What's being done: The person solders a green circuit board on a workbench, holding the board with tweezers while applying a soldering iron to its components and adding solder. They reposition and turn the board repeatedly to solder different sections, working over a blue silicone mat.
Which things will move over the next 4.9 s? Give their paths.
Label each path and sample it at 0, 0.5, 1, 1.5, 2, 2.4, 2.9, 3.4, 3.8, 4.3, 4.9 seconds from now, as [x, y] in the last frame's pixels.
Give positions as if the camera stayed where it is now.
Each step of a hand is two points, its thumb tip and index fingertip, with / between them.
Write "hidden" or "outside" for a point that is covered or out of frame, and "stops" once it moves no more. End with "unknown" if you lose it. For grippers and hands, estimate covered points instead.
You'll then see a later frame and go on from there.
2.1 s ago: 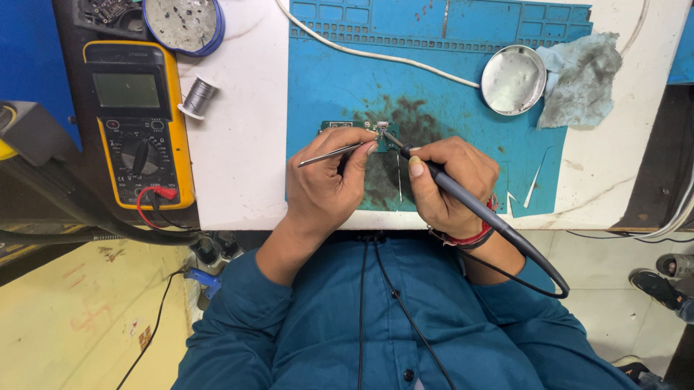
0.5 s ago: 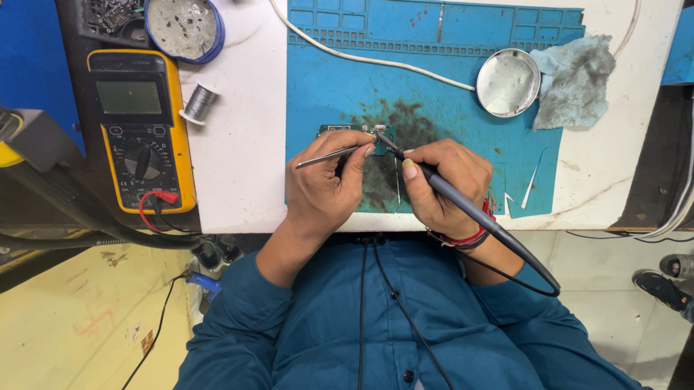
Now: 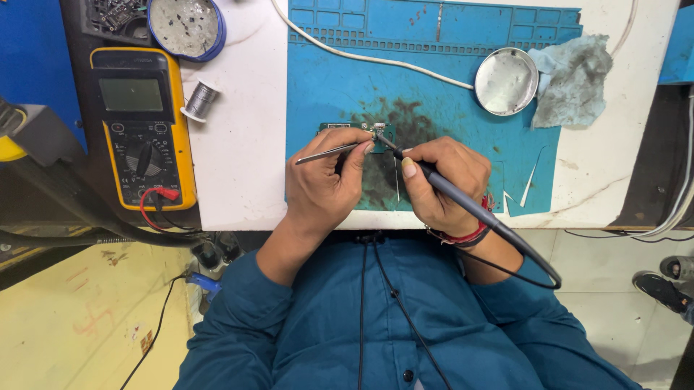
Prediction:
metal tweezers: [333, 152] [165, 123] [148, 52] [139, 58] [301, 131] [337, 143] [342, 150] [343, 151] [345, 153] [348, 155] [352, 162]
gray corded soldering iron: [450, 190] [461, 189] [460, 193] [460, 193] [467, 189] [461, 187] [461, 189] [461, 188] [461, 187] [464, 185] [467, 182]
left hand: [368, 141]/[366, 133] [217, 83]/[202, 71] [194, 40]/[189, 32] [191, 32]/[188, 30] [341, 124]/[338, 118] [369, 138]/[369, 130] [377, 142]/[377, 131] [377, 143]/[379, 131] [379, 143]/[379, 133] [380, 145]/[381, 134] [383, 149]/[384, 140]
right hand: [407, 158]/[412, 156] [421, 159]/[427, 151] [421, 163]/[428, 154] [419, 163]/[427, 154] [428, 156]/[433, 150] [421, 157]/[428, 154] [420, 156]/[428, 155] [420, 155]/[427, 155] [420, 154]/[428, 153] [425, 154]/[432, 155] [428, 152]/[433, 152]

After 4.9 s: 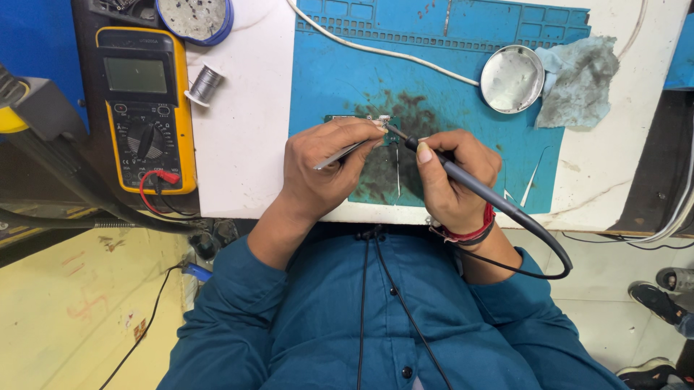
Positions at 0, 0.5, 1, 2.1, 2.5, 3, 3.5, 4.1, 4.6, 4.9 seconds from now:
metal tweezers: [347, 152] [343, 144] [341, 142] stops
left hand: [379, 140]/[379, 131] [373, 134]/[376, 124] [372, 132]/[374, 123] stops

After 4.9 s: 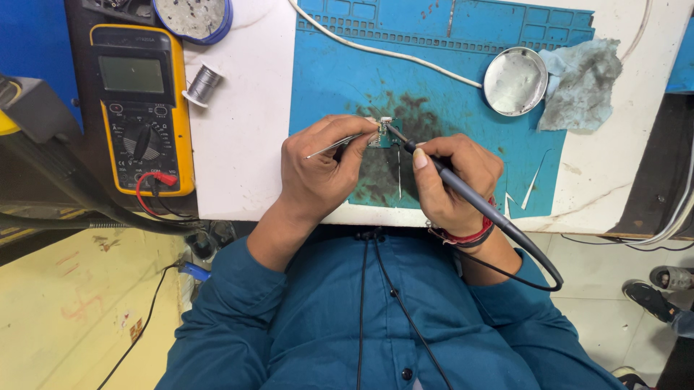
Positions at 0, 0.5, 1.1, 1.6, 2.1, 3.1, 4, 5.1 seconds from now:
right hand: [418, 151]/[426, 151] [419, 149]/[426, 151] [418, 150]/[425, 151] [416, 151]/[422, 152] [426, 143]/[440, 134] [415, 153]/[422, 158] stops

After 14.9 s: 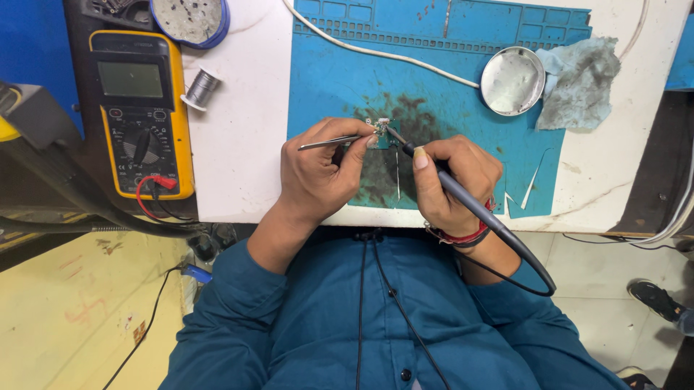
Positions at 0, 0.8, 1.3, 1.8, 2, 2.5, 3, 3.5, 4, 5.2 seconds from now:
green circuit board: [363, 133] [365, 132] [369, 112] stops
metal tweezers: [337, 141] [333, 138] [330, 134] [335, 132] stops
gray corded soldering iron: [452, 185] [443, 181] [426, 186] [459, 188] stops
right hand: [418, 149]/[426, 156] [407, 145]/[412, 121] [390, 160]/[413, 129] [419, 153]/[423, 158] stops

